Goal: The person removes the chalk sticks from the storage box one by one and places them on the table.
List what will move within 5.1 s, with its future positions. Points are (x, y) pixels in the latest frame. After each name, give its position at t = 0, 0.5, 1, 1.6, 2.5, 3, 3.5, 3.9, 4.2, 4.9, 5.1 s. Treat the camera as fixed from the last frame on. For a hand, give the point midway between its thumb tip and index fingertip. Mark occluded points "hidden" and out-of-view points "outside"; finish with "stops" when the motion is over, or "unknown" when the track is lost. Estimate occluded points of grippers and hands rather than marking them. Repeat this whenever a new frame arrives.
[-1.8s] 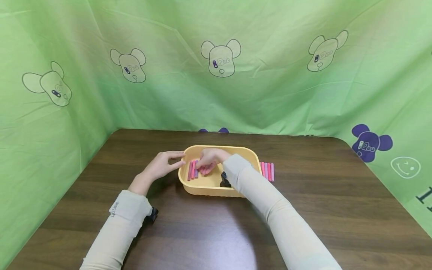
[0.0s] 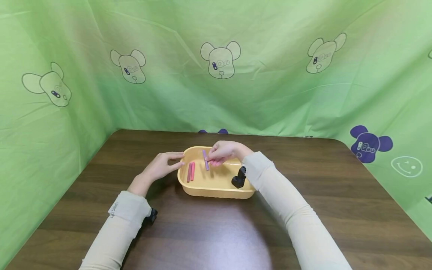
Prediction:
purple chalk stick: (206, 160) (212, 159) (218, 160) (227, 158) (243, 159) (251, 160) (267, 163) (275, 169) (277, 172) (275, 174) (275, 175)
right hand: (219, 161) (225, 160) (231, 161) (240, 159) (256, 162) (265, 163) (279, 166) (288, 171) (291, 173) (289, 173) (285, 168)

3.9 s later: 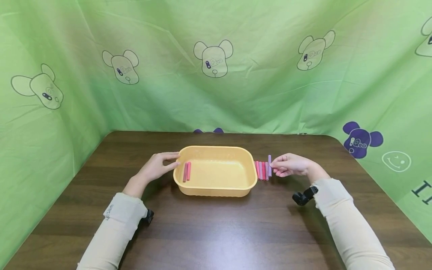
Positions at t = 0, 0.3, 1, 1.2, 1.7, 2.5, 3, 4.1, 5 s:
right hand: (283, 168) (285, 170) (284, 169) (280, 165) (259, 152) (225, 155) (212, 161) (202, 170) (201, 170)

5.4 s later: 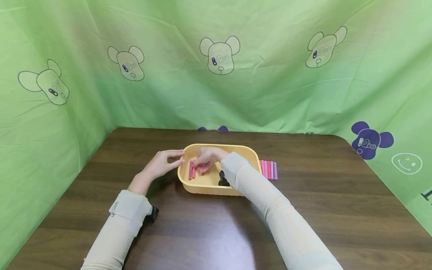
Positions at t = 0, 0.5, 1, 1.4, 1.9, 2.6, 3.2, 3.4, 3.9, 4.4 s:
bright pink chalk stick: (194, 169) (194, 169) (194, 169) (198, 163) (206, 158) (222, 154) (236, 155) (241, 157) (253, 158) (266, 161)
right hand: (206, 168) (206, 169) (206, 167) (209, 162) (219, 158) (235, 154) (249, 155) (254, 156) (266, 159) (280, 162)

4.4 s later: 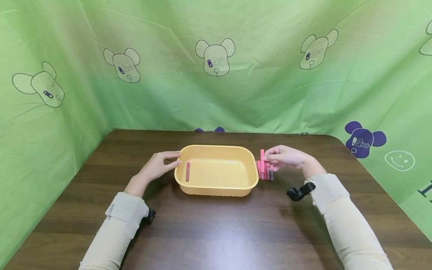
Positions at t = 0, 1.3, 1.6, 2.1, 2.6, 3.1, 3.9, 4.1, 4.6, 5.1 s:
bright pink chalk stick: (263, 160) (278, 171) (276, 171) stops
right hand: (276, 161) (291, 171) (290, 170) (288, 170) (285, 166) (270, 157) (238, 153) (234, 154) (219, 159) (206, 165)

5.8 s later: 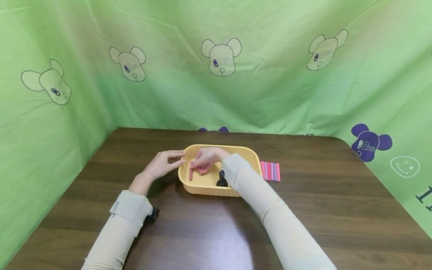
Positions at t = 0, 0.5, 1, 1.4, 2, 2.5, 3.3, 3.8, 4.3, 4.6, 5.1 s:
dusty rose chalk stick: (191, 171) (191, 171) (192, 171) (192, 170) (193, 168) (199, 163) (210, 158) (217, 160) (225, 161) (230, 162) (238, 165)
right hand: (204, 169) (202, 171) (202, 172) (201, 173) (203, 169) (210, 162) (223, 157) (230, 158) (237, 160) (243, 161) (251, 164)

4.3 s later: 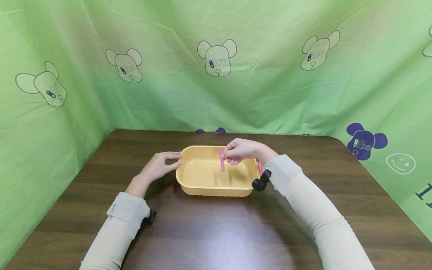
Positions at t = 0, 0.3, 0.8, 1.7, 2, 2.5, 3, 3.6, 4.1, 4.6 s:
dusty rose chalk stick: (222, 160) (227, 161) (235, 164) (253, 165) (260, 164) (271, 165) (278, 168) (282, 171) (279, 171) hidden
right hand: (234, 159) (240, 161) (248, 163) (266, 165) (272, 165) (283, 165) (291, 167) (294, 170) (291, 171) unknown

